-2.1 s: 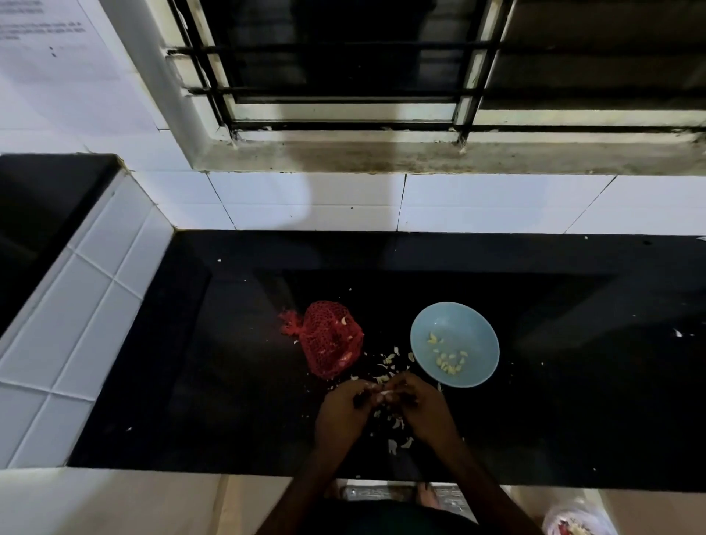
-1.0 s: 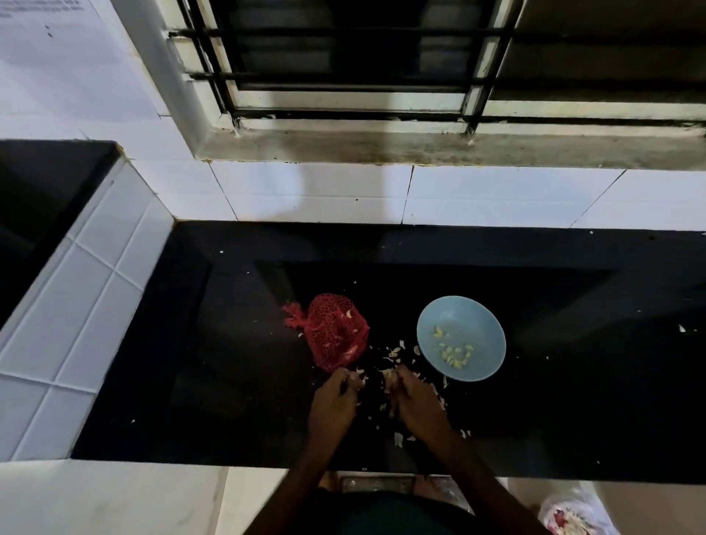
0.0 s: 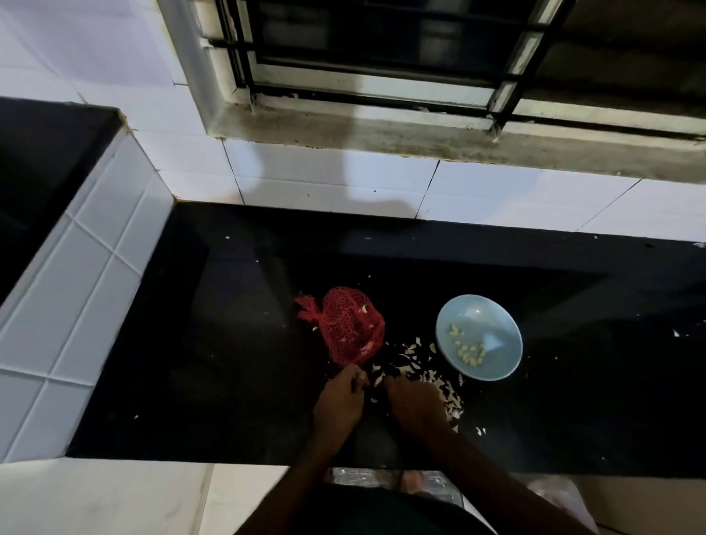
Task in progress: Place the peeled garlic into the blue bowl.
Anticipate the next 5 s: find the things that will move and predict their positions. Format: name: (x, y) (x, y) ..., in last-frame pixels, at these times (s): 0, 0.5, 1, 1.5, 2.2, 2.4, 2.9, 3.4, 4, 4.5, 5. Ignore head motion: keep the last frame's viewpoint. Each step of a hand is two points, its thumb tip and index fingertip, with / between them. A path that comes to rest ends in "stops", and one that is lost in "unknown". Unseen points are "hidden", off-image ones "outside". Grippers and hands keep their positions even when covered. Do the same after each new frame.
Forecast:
garlic clove: (410, 380) (411, 385) (459, 381) (475, 391) (502, 380) (484, 377) (473, 377) (455, 352) (439, 351) (448, 352) (455, 357)
left hand: (359, 376)/(363, 385) (400, 388)/(404, 373) (457, 385)/(455, 377) (477, 387)/(481, 395) (494, 377)/(501, 380) (485, 376)/(490, 385) (462, 371)/(468, 390) (455, 353)/(458, 356) (438, 352)/(439, 349) (446, 357)/(445, 348) (435, 359)/(428, 344)
right hand: (392, 397)/(392, 387) (412, 375)/(401, 390) (466, 370)/(446, 382) (483, 390)/(491, 388) (521, 375)/(525, 383) (500, 379)/(506, 370) (481, 379)/(486, 382) (460, 353)/(466, 362) (449, 353)/(451, 358) (451, 353)/(456, 356) (455, 361)/(462, 357)

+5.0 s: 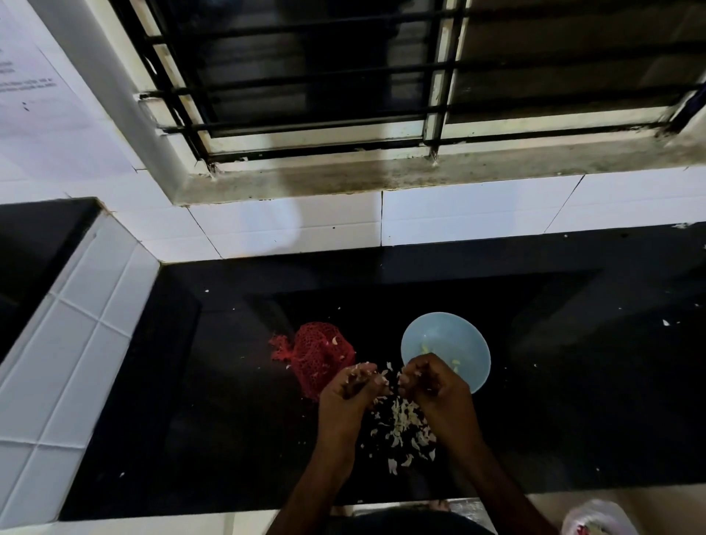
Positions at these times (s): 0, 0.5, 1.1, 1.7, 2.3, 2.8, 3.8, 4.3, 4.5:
garlic clove: (403, 377) (400, 402) (406, 398) hidden hidden hidden hidden hidden hidden
left hand: (382, 382)/(375, 368) (377, 392)/(374, 382) (380, 400)/(376, 390) (386, 392)/(388, 393) (372, 401)/(375, 395) (346, 407)/(347, 401) (337, 413)/(341, 410) (339, 409)/(342, 410) (338, 408)/(344, 410)
right hand: (405, 382)/(407, 377) (394, 410)/(408, 404) (394, 406)/(397, 401) (419, 381)/(422, 387) (426, 367)/(419, 359) (336, 336)/(331, 337) (347, 320)/(338, 319) (335, 314)/(331, 320) (338, 320)/(332, 321)

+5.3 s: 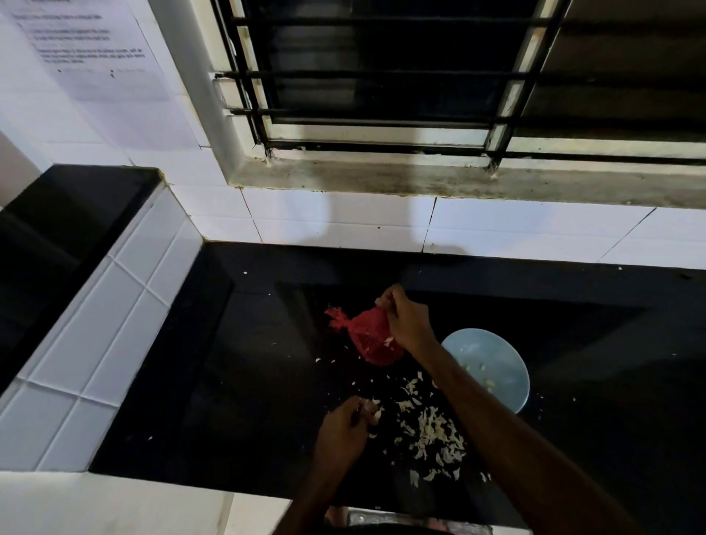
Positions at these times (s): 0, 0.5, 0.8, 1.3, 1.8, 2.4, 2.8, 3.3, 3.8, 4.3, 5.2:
red mesh bag: (372, 334) (362, 337) (356, 331) (350, 328) stops
garlic clove: hidden hidden (355, 303) (366, 288) (402, 405) hidden hidden hidden hidden (395, 400) (403, 390)
left hand: (369, 405)/(375, 418) (362, 407)/(373, 413) (358, 408)/(370, 411) (360, 404)/(374, 407) (364, 392)/(368, 408) (368, 416)/(363, 417) (367, 421)/(367, 414) (359, 426)/(360, 420) (367, 417)/(366, 412) (392, 408)/(392, 396) (402, 396)/(404, 395)
right hand: (381, 302)/(383, 304) (356, 315)/(354, 309) (348, 317)/(348, 306) (369, 291)/(353, 287) (405, 390)/(405, 398) (387, 438)/(385, 432) (383, 429)/(383, 427) (393, 429)/(384, 419) (385, 421)/(393, 422) (397, 390)/(387, 411) (409, 394)/(405, 385)

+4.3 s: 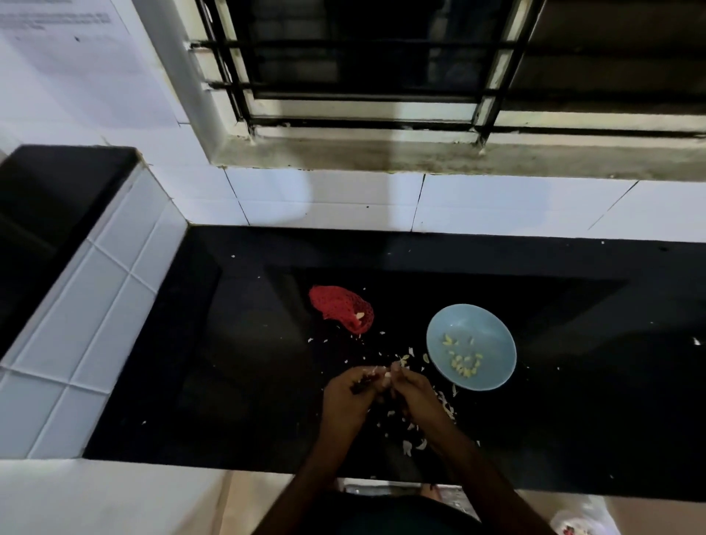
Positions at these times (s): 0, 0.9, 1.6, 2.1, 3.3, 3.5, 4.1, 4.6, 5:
garlic clove: (387, 375) (395, 365) (389, 368) (403, 370) (404, 365) (407, 364) (403, 369) stops
left hand: (384, 382)/(384, 371) (394, 370)/(396, 370) (396, 375)/(399, 378) (405, 375)/(406, 386) (398, 363)/(406, 377) (405, 366)/(412, 370) (401, 368)/(409, 373) (392, 359)/(398, 369) (390, 363)/(399, 374)
right hand: (389, 365)/(380, 386) (401, 368)/(396, 359) (400, 376)/(400, 379) (410, 374)/(405, 378) (414, 374)/(407, 371) (411, 370)/(408, 372) (413, 365)/(408, 361) (404, 365)/(401, 360) (402, 367)/(398, 360)

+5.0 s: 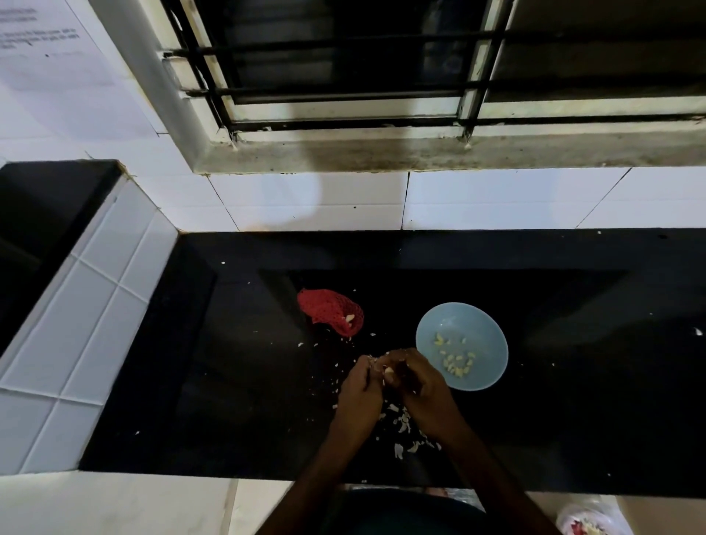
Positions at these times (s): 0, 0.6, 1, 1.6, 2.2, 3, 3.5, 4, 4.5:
garlic clove: (387, 371) (404, 371) (440, 366) (466, 347) hidden hidden hidden hidden hidden
garlic clove: hidden hidden hidden hidden hidden (363, 387) (378, 393) hidden hidden
left hand: (376, 366)/(385, 377) (383, 376)/(390, 384) (395, 381)/(405, 378) (398, 393)/(407, 387) (378, 402)/(374, 408) (346, 403)/(346, 397) (349, 404)/(349, 398) (345, 404)/(349, 396) (343, 404)/(346, 394)
right hand: (386, 371)/(381, 364) (403, 374)/(400, 366) (442, 374)/(438, 363) (471, 354)/(465, 350) (385, 390)/(376, 387) (361, 410)/(358, 397) (380, 398)/(381, 393) (381, 407)/(375, 399) (369, 400)/(367, 397)

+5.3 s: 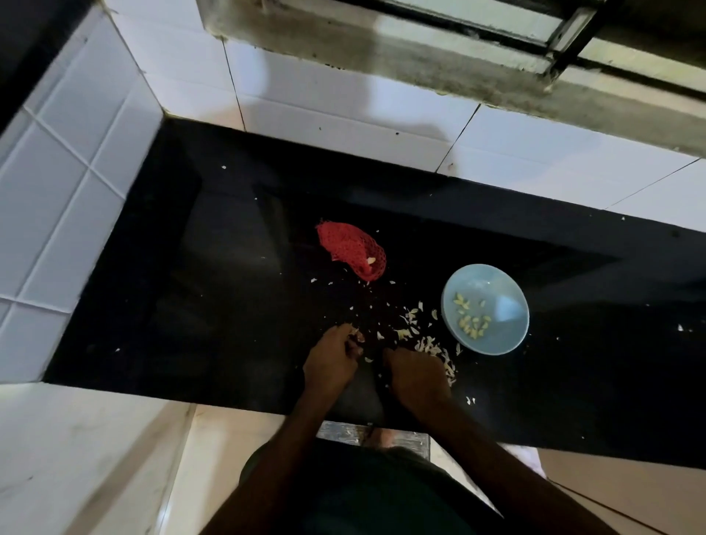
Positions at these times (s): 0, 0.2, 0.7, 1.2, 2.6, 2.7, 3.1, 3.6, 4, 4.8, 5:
garlic clove: hidden hidden (390, 344) (447, 339) (458, 328) (460, 328) (465, 333) (479, 330) (474, 321) (470, 327) (471, 327)
left hand: (355, 350)/(358, 340) (355, 347)/(356, 339) (369, 349)/(373, 334) (446, 348)/(444, 339) (460, 330)/(447, 312) (460, 331)/(455, 316) (475, 327)/(465, 336) (481, 327)/(483, 343) (469, 319)/(480, 328) (465, 334)/(462, 317) (467, 337)/(470, 328)
right hand: (390, 363)/(388, 358) (391, 356)/(391, 358) (390, 337)/(390, 366) (442, 336)/(430, 341) (475, 328)/(478, 316) (464, 335)/(470, 322) (469, 337)/(475, 332) (488, 328)/(493, 328) (486, 325)/(479, 323) (474, 327)/(481, 325) (474, 326)/(483, 325)

